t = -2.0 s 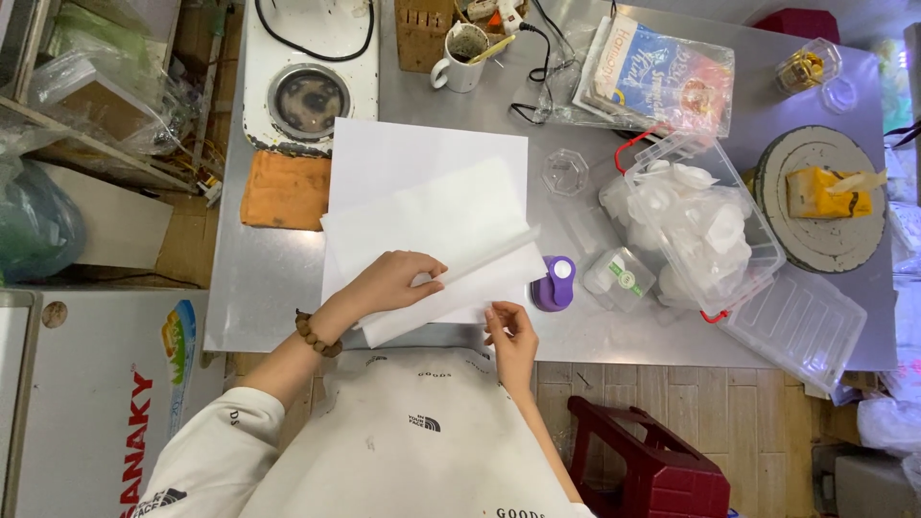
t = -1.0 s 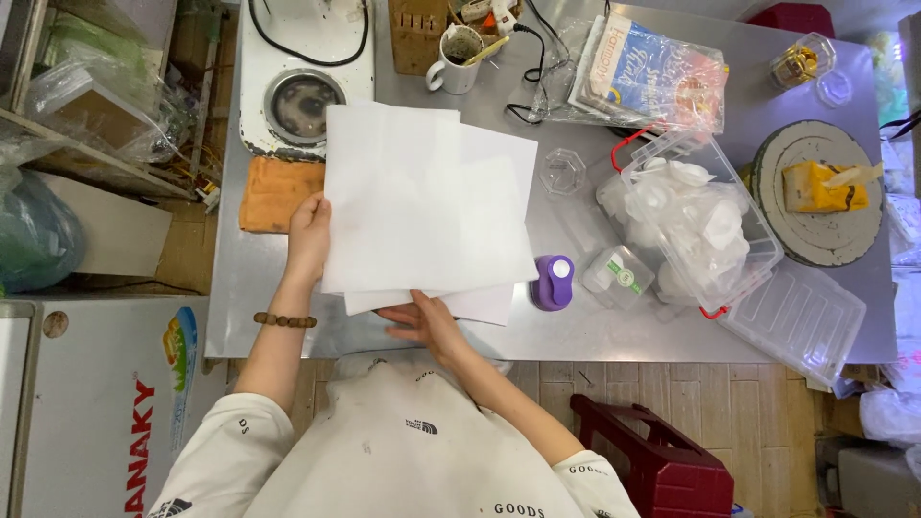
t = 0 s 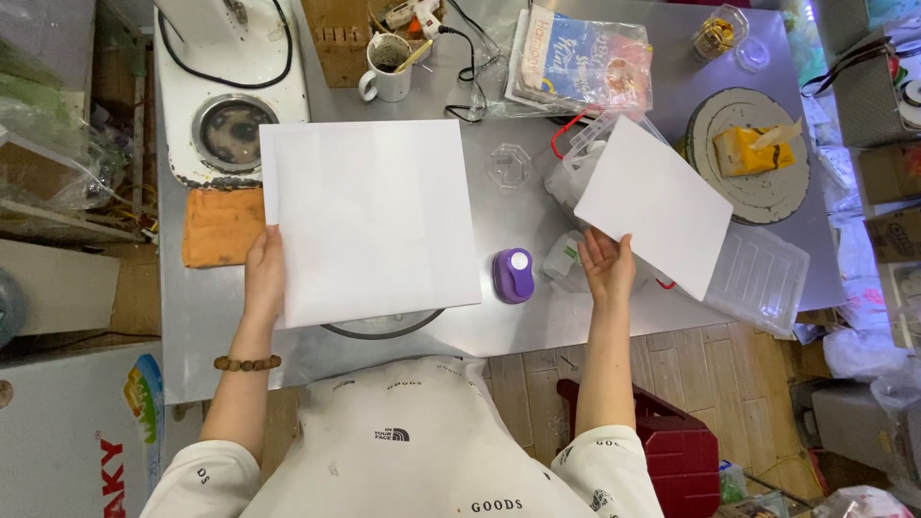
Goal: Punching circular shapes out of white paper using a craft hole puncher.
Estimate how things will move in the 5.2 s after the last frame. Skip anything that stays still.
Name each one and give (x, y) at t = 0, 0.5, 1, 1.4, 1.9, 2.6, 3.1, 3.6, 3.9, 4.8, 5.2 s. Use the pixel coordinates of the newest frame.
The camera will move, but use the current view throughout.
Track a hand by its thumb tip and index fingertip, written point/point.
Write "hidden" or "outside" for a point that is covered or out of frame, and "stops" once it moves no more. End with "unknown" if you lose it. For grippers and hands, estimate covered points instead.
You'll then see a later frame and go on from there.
thin white paper sheets: (371, 223) (506, 289) (635, 226) (584, 198) (510, 234) (508, 249) (602, 298) (405, 225) (446, 215) (652, 338) (529, 287)
large white square board: (443, 213) (443, 213) (368, 212) (364, 218) (372, 227) (330, 210) stops
purple craft hole puncher: (514, 275) (514, 275) (514, 275) hidden hidden hidden hidden hidden hidden hidden (355, 221)
left hand: (274, 228)/(290, 227) (411, 321)/(451, 310) (390, 334)/(367, 280) (402, 296)/(380, 250) (347, 148)/(323, 110) (397, 222)/(415, 219) (530, 244)/(516, 249) (345, 231)/(330, 215) (374, 228)/(360, 205) (531, 268)/(543, 256) (355, 229)/(345, 203)
right hand: (629, 237)/(610, 232) (524, 271)/(589, 196) (666, 251)/(644, 234) (479, 222)/(469, 223) (471, 222)/(459, 229) (575, 286)/(576, 282) (642, 370)/(660, 364) (489, 272)/(497, 257) (525, 266)/(525, 256) (669, 413)/(690, 401) (586, 318)/(592, 302)

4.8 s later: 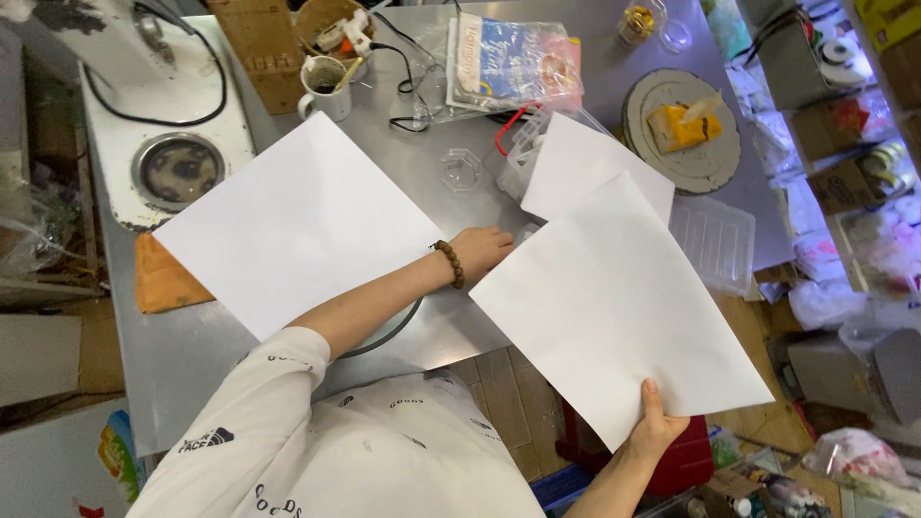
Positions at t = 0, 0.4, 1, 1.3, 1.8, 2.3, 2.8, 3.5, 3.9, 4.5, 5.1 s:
thin white paper sheets: (619, 309) (495, 282) (430, 292) (416, 302) (407, 300) (404, 305) (418, 300) (403, 274) (398, 275) (396, 278) (412, 269)
purple craft hole puncher: hidden (300, 252) (269, 276) (277, 283) (296, 283) (293, 289) (298, 286) (297, 280) (299, 281) (299, 282) (294, 275)
left hand: (493, 263)/(503, 249) (304, 259)/(289, 235) (276, 285)/(253, 268) (287, 295)/(263, 270) (306, 301)/(292, 272) (311, 304)/(286, 280) (311, 295)/(287, 271) (312, 295)/(295, 240) (311, 292)/(296, 245) (311, 296)/(296, 245) (313, 289)/(283, 214)
right hand: (647, 378)/(666, 363) (553, 301)/(558, 286) (483, 292)/(485, 285) (464, 292)/(465, 284) (456, 282)/(456, 277) (453, 279)/(454, 273) (460, 277)/(463, 274) (452, 263)/(456, 259) (445, 256)/(447, 255) (442, 255)/(444, 253) (455, 249)/(457, 246)

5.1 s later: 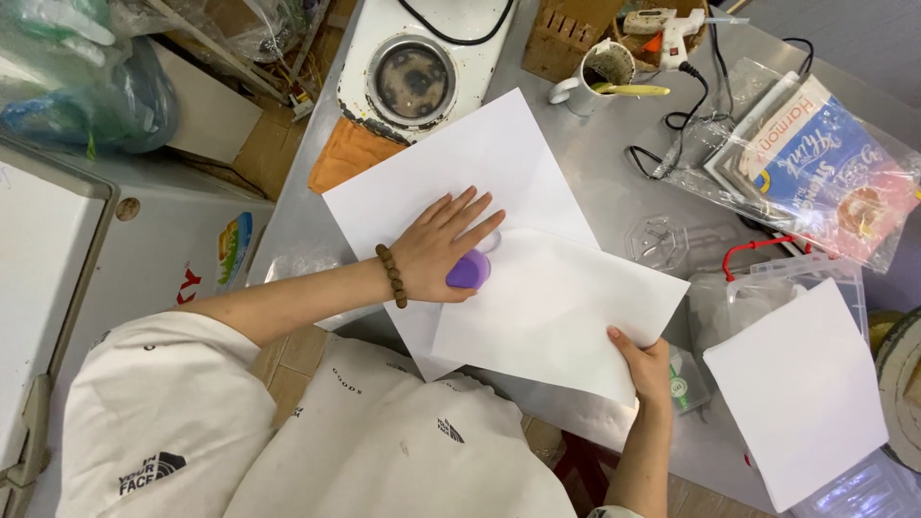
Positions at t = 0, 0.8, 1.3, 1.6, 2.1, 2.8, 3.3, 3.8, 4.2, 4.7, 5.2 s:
thin white paper sheets: (554, 309) (589, 326) (597, 318) (586, 320) (593, 325) (550, 298) (541, 309) (590, 307) (584, 287) (568, 277) (575, 285)
purple craft hole puncher: (466, 269) (469, 302) (459, 304) (456, 305) (456, 307) (458, 299) (467, 295) (475, 289) (476, 291) (476, 294) (471, 297)
left hand: (471, 291)/(500, 214) (461, 310)/(478, 285) (462, 308)/(476, 285) (464, 314)/(486, 291) (465, 315)/(485, 286) (468, 318)/(490, 252) (473, 312)/(472, 273) (479, 310)/(502, 243) (479, 307)/(503, 241) (479, 307)/(500, 244) (478, 308)/(498, 235)
right hand: (611, 330)/(613, 324) (642, 355)/(648, 346) (649, 357)/(661, 346) (640, 355)/(648, 348) (643, 362)/(651, 355) (601, 332)/(606, 326) (597, 339)/(603, 333) (630, 348)/(641, 341) (620, 330)/(629, 325) (613, 317)/(618, 311) (618, 327)/(625, 319)

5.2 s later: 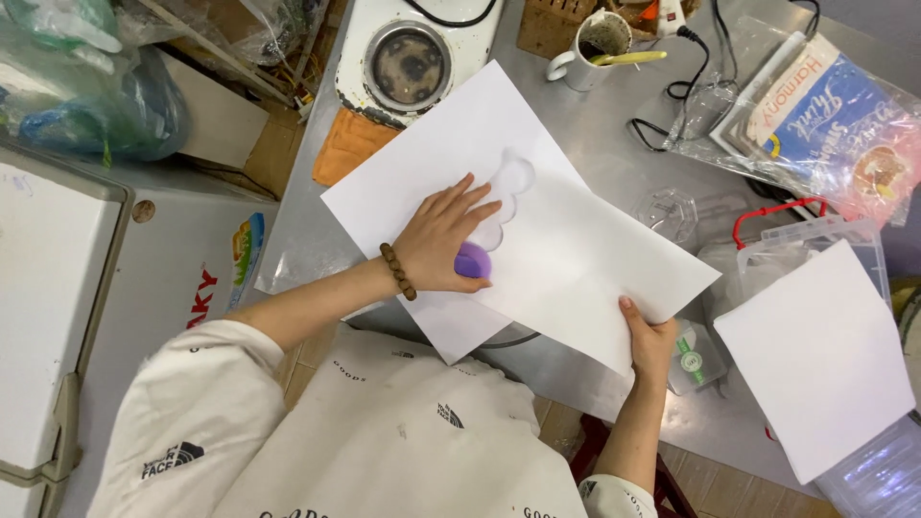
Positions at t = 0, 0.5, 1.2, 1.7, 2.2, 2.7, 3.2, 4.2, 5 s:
thin white paper sheets: (578, 262) (660, 273) (569, 278) (590, 285) (578, 286) (605, 288) (593, 288) (608, 308) (603, 307)
purple craft hole puncher: (471, 260) (442, 262) (442, 262) (471, 240) (471, 240) (497, 178) (500, 200) (513, 288) (513, 288)
left hand: (482, 284)/(498, 209) (535, 342)/(534, 312) (508, 267)/(510, 218) (476, 230)/(504, 200) (482, 238)/(490, 199) (520, 166)/(504, 134) (510, 204)/(503, 169) (448, 251)/(457, 213) (429, 176)/(416, 150)
right hand: (624, 300)/(631, 293) (657, 345)/(665, 335) (618, 358)/(603, 321) (587, 337)/(593, 330) (576, 335)/(578, 329) (596, 338)/(600, 334) (592, 337)/(597, 332) (610, 361)/(617, 357) (602, 357)/(608, 353)

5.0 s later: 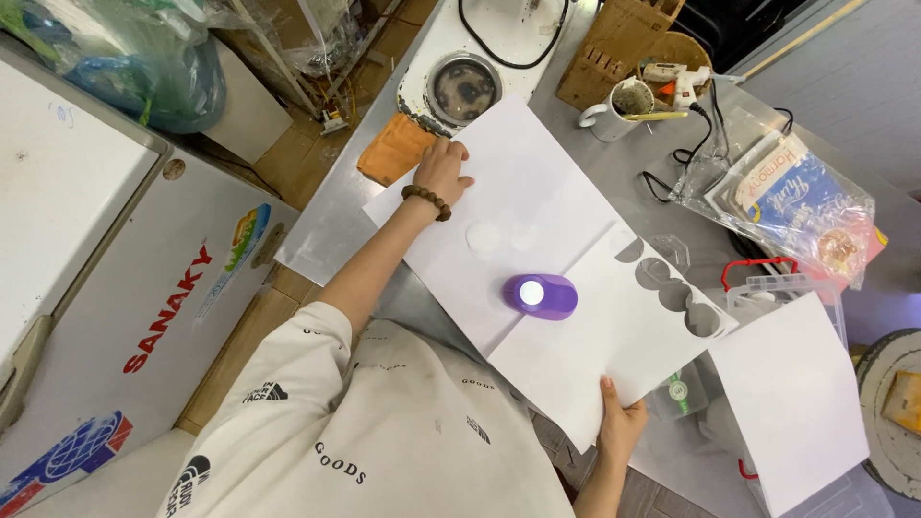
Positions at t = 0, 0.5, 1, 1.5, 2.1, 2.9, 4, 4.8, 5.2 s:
thin white paper sheets: (610, 331) (607, 334) (608, 336) (609, 339) (612, 339) (620, 341) (628, 347) (618, 339) (619, 340)
large white square board: (501, 227) (501, 227) (501, 227) (501, 227) (501, 227) (501, 227) (501, 227) (509, 215) (513, 195)
white paper circle cutouts: (489, 236) (521, 230) (496, 225) (501, 234) (494, 251) (500, 252) (513, 249) (494, 223) (493, 215)
left hand: (471, 185)/(464, 160) (529, 245)/(530, 216) (496, 258)/(505, 212) (505, 268)/(508, 218) (519, 214)/(525, 189) (483, 281)/(508, 245) (496, 280)/(528, 247) (501, 253)/(484, 199) (500, 241)/(493, 219)
right hand: (606, 378)/(610, 377) (606, 380)/(609, 380) (608, 381)/(611, 381) (609, 384)/(612, 384) (611, 386)/(615, 385) (618, 388)/(625, 386) (627, 395)/(630, 394) (620, 385)/(623, 386) (620, 386)/(624, 387)

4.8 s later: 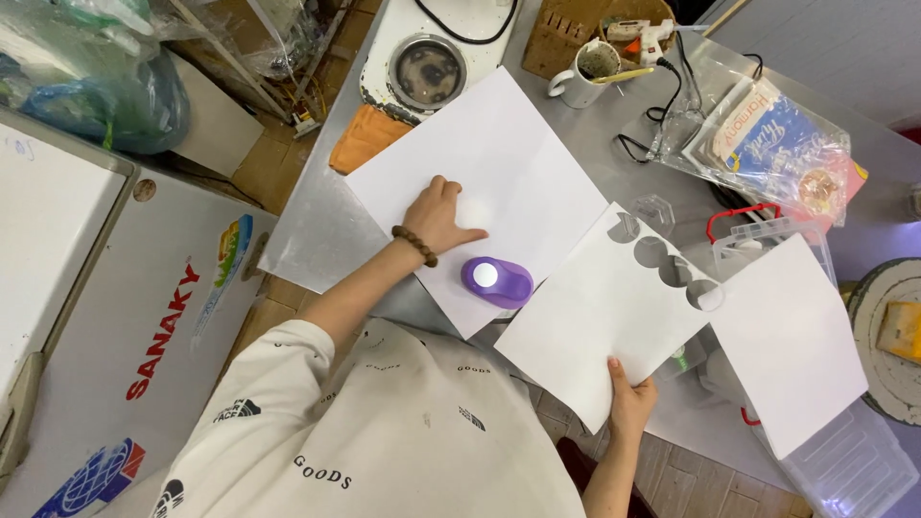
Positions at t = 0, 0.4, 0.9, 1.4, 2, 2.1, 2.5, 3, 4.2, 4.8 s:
thin white paper sheets: (607, 314) (609, 315) (618, 319) (591, 287) (544, 282) (552, 280) (556, 284) (520, 284) (518, 283) (535, 260)
large white square board: (481, 201) (483, 173) stops
purple craft hole puncher: (497, 281) (497, 281) (497, 281) (479, 240) (474, 209) (475, 209) (479, 214) (482, 208) (537, 155) (546, 157)
white paper circle cutouts: (469, 211) (468, 204) (492, 113) (516, 139) stops
left hand: (480, 240)/(457, 188) (479, 228)/(470, 207) (495, 127)/(501, 115) (474, 285)/(490, 237) (467, 246)/(485, 199) (468, 246)/(485, 199) (471, 246)/(485, 198) (486, 244)/(484, 195) (501, 223)/(496, 204) (521, 210)/(518, 187)
right hand: (613, 359)/(617, 359) (613, 360)/(618, 360) (618, 365)/(621, 364) (602, 333)/(608, 331) (566, 319)/(570, 316) (569, 321)/(573, 319) (570, 324)/(574, 321) (547, 316)/(551, 314) (546, 310)/(548, 309) (559, 296)/(561, 294)

